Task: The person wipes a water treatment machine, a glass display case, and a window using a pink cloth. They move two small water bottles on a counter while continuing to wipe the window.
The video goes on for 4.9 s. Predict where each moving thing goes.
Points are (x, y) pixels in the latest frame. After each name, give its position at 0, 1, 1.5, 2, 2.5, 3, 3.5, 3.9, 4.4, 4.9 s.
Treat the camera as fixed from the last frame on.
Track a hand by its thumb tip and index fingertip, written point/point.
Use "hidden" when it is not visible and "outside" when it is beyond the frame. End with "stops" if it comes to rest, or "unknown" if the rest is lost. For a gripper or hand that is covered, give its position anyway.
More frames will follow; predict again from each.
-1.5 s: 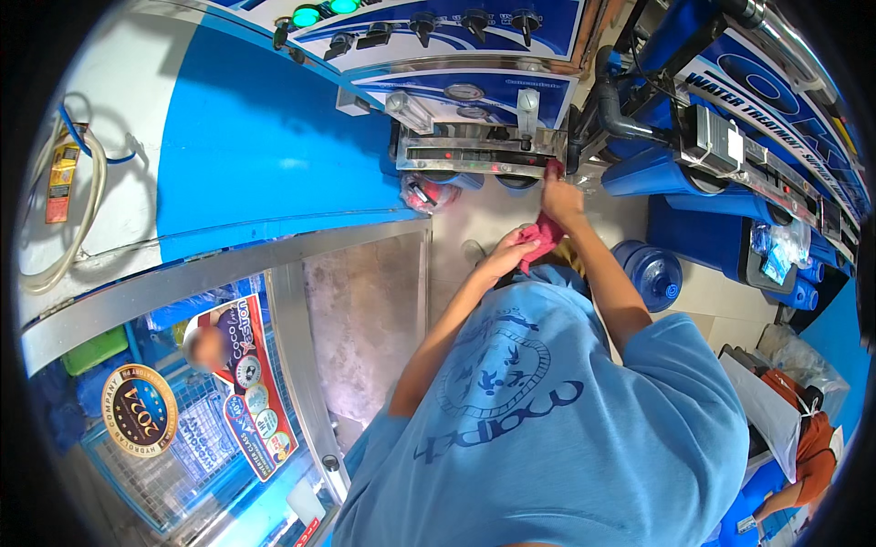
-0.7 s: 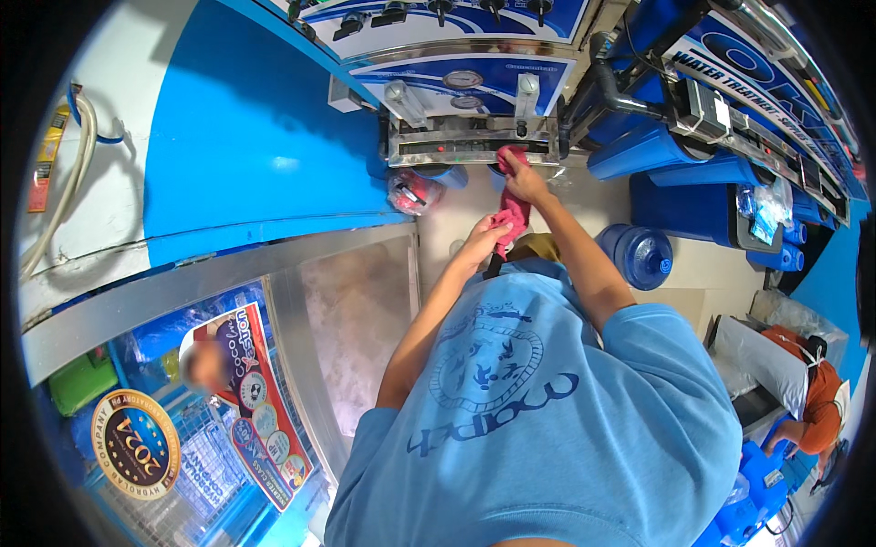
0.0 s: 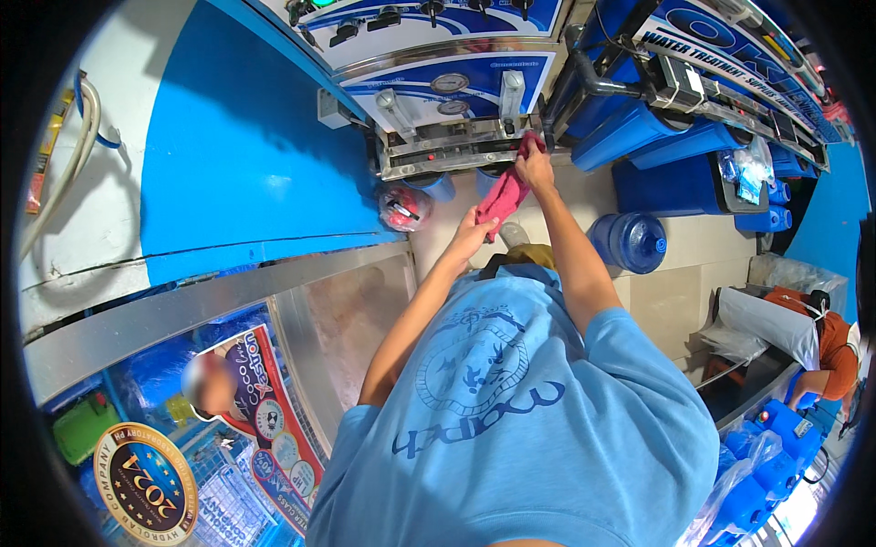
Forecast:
pink cloth: (504, 196) (528, 208) (522, 204) (535, 186) (544, 186) (545, 187) (567, 195) (559, 136) (571, 158) (609, 177)
left hand: (497, 217)/(493, 207) (529, 224)/(524, 209) (528, 231)/(517, 219) (538, 211)/(531, 199) (550, 214)/(541, 200) (542, 219)/(534, 206) (528, 194)/(530, 204) (511, 142)/(514, 169) (512, 171)/(521, 167) (543, 188)/(544, 211)
right hand: (519, 156)/(532, 138) (513, 166)/(508, 157) (512, 168)/(510, 145) (536, 152)/(540, 129) (531, 153)/(523, 130) (543, 159)/(532, 139) (581, 167)/(577, 139) (569, 80)/(573, 67) (583, 96)/(589, 76) (632, 129)/(643, 99)

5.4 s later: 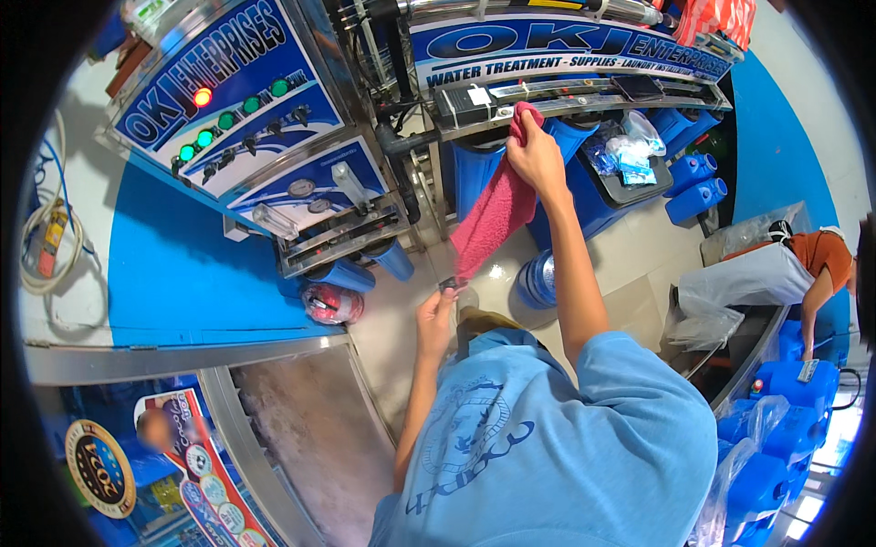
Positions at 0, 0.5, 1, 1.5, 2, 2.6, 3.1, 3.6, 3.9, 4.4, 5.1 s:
pink cloth: (498, 205) (521, 199) (571, 201) (603, 175) (575, 156) (537, 153) (548, 153) (471, 141) (399, 242) (406, 283) (375, 228)
left hand: (447, 286)/(461, 282) (487, 262)/(491, 267) (539, 198)/(542, 199) (585, 205)/(565, 181) (592, 185)/(582, 187) (544, 171)/(543, 176) (549, 209)/(541, 212) (413, 250)/(393, 229) (352, 330)/(331, 306) (321, 307)/(288, 308) (349, 253)/(345, 204)
right hand: (513, 137)/(522, 112) (515, 139)/(515, 111) (554, 147)/(548, 114) (605, 131)/(604, 109) (570, 110)/(562, 90) (523, 101)/(517, 86) (539, 91)/(544, 65) (548, 69)/(532, 35) (431, 187)/(397, 179) (374, 235)/(362, 248) (397, 231)/(379, 225)

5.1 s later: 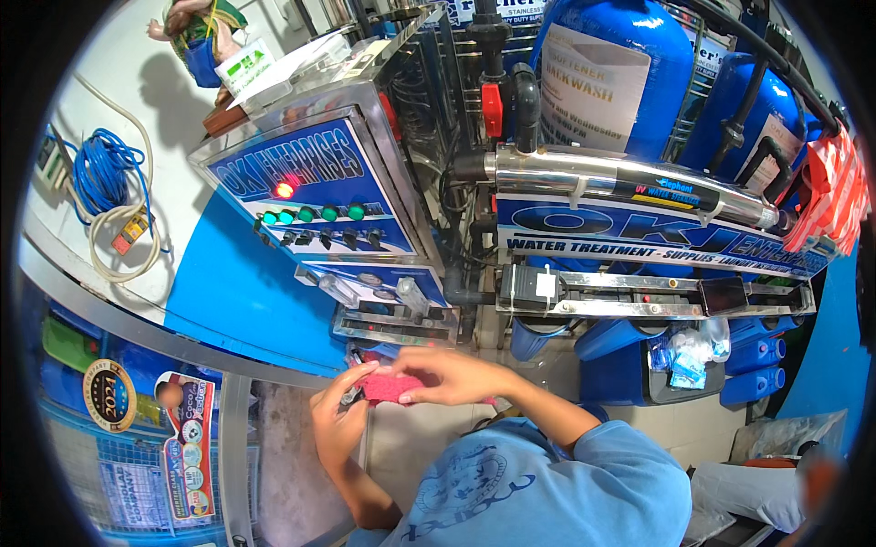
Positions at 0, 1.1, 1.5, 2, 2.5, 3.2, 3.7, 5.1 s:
pink cloth: (389, 387) (422, 404) (454, 373) (648, 225) (596, 194) (591, 184) (693, 195) (457, 381)
left hand: (361, 396)/(370, 362) (394, 384)/(382, 347) (430, 335)/(432, 313) (409, 354)/(416, 322) (401, 367)/(408, 338) (394, 374)/(401, 351) (409, 375)/(418, 353) (460, 387)/(465, 384)
right hand: (404, 399)/(396, 381) (435, 383)/(437, 377) (466, 389)/(445, 375) (700, 234)/(698, 202) (600, 210)/(592, 182) (597, 183)/(611, 158) (693, 201)/(686, 183) (458, 373)/(466, 379)

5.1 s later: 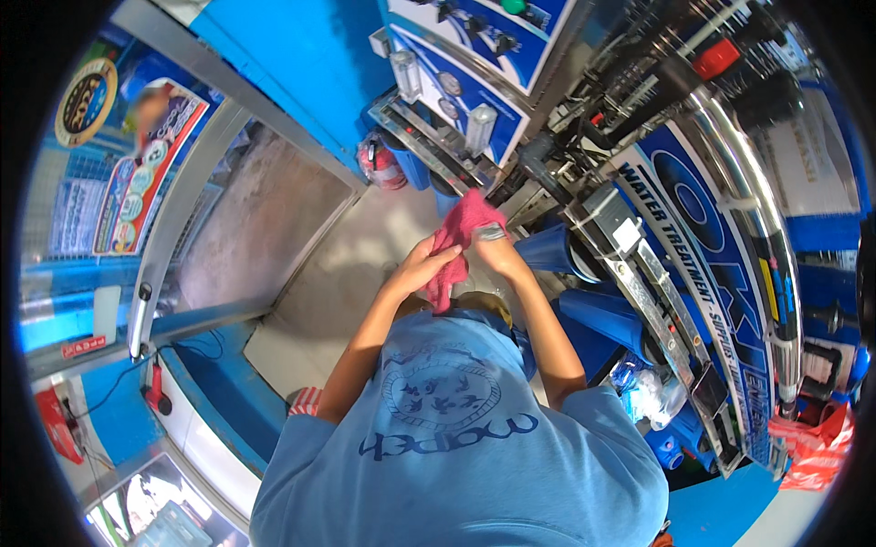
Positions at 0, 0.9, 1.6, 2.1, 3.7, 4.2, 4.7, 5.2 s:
pink cloth: (457, 241) (473, 214) (443, 203) (475, 234) (373, 142) (412, 182) (352, 134) (350, 155)
left hand: (457, 248)/(462, 249) (429, 239)/(422, 242) (424, 248)/(426, 232) (444, 251)/(455, 236) (351, 156)/(359, 151) (371, 187)/(386, 179) (324, 157)/(335, 148) (305, 137)/(309, 123)
right hand: (464, 234)/(467, 244) (532, 206)/(518, 193) (444, 214)/(452, 199) (484, 248)/(491, 227) (388, 146)/(417, 135) (438, 189)/(462, 184) (384, 128)/(383, 126) (405, 161)/(394, 157)

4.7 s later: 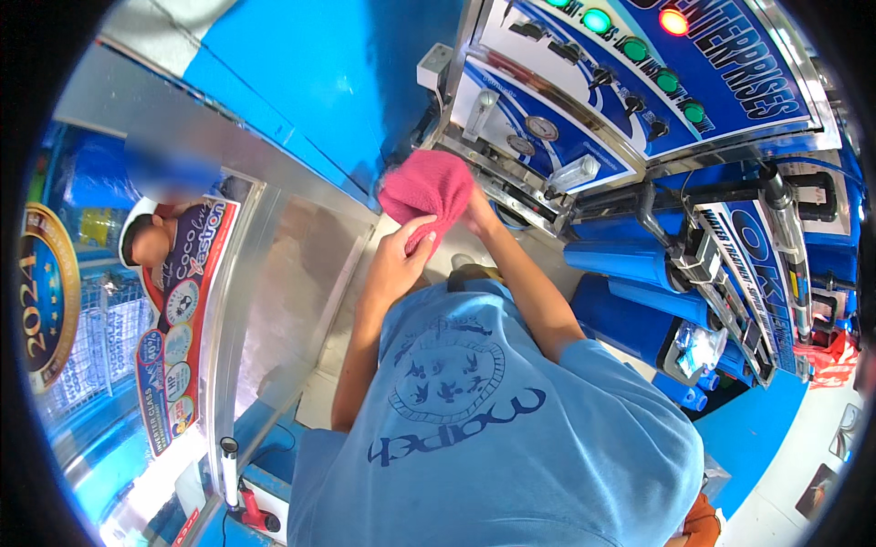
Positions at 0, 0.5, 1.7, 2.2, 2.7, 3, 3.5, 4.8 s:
pink cloth: (427, 191) (455, 226) (592, 229) (554, 176) (513, 149) (577, 194) (482, 136) (401, 271)
left hand: (431, 237)/(434, 221) (444, 234)/(437, 212) (562, 268)/(561, 226) (556, 210)/(550, 171) (515, 188)/(513, 160) (568, 231)/(575, 199) (492, 176)/(483, 142) (355, 297)/(355, 266)
right hand: (450, 174)/(438, 167) (488, 209)/(468, 204) (622, 207)/(614, 201) (595, 123)/(592, 132) (552, 98)/(553, 104) (611, 143)/(612, 146) (498, 62)/(500, 61) (436, 248)/(401, 249)

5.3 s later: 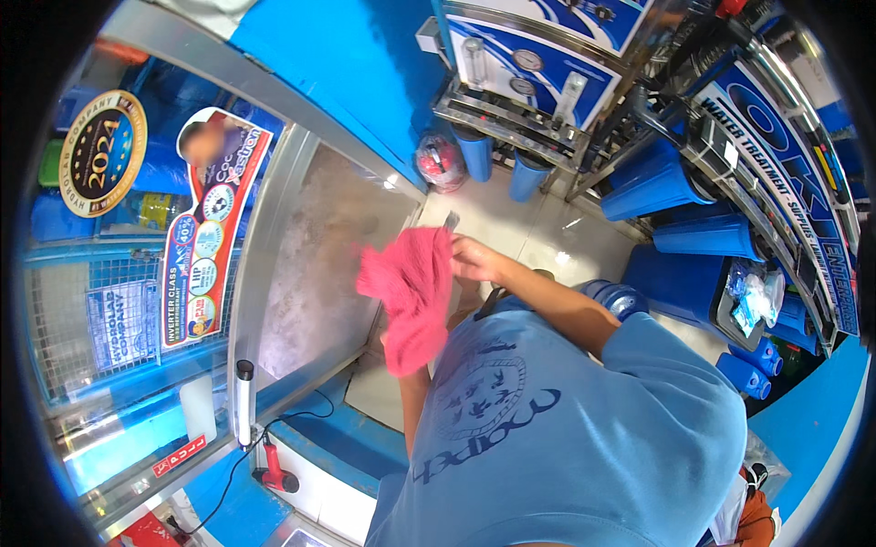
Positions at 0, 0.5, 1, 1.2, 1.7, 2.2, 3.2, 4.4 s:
pink cloth: (411, 291) (403, 314) (372, 340) (350, 348) (332, 315) (307, 108) (342, 105) (277, 92)
left hand: (381, 320)/(396, 295) (364, 339)/(365, 313) (342, 368)/(333, 352) (329, 371)/(323, 356) (331, 363)/(332, 346) (298, 381)/(311, 366) (302, 303)/(307, 284) (184, 168)/(169, 135)
right hand: (435, 250)/(418, 239) (450, 271)/(437, 264) (390, 299)/(378, 287) (371, 318)/(360, 302) (322, 280)/(298, 295) (276, 111)/(276, 104) (309, 157)/(308, 141) (260, 128)/(256, 80)

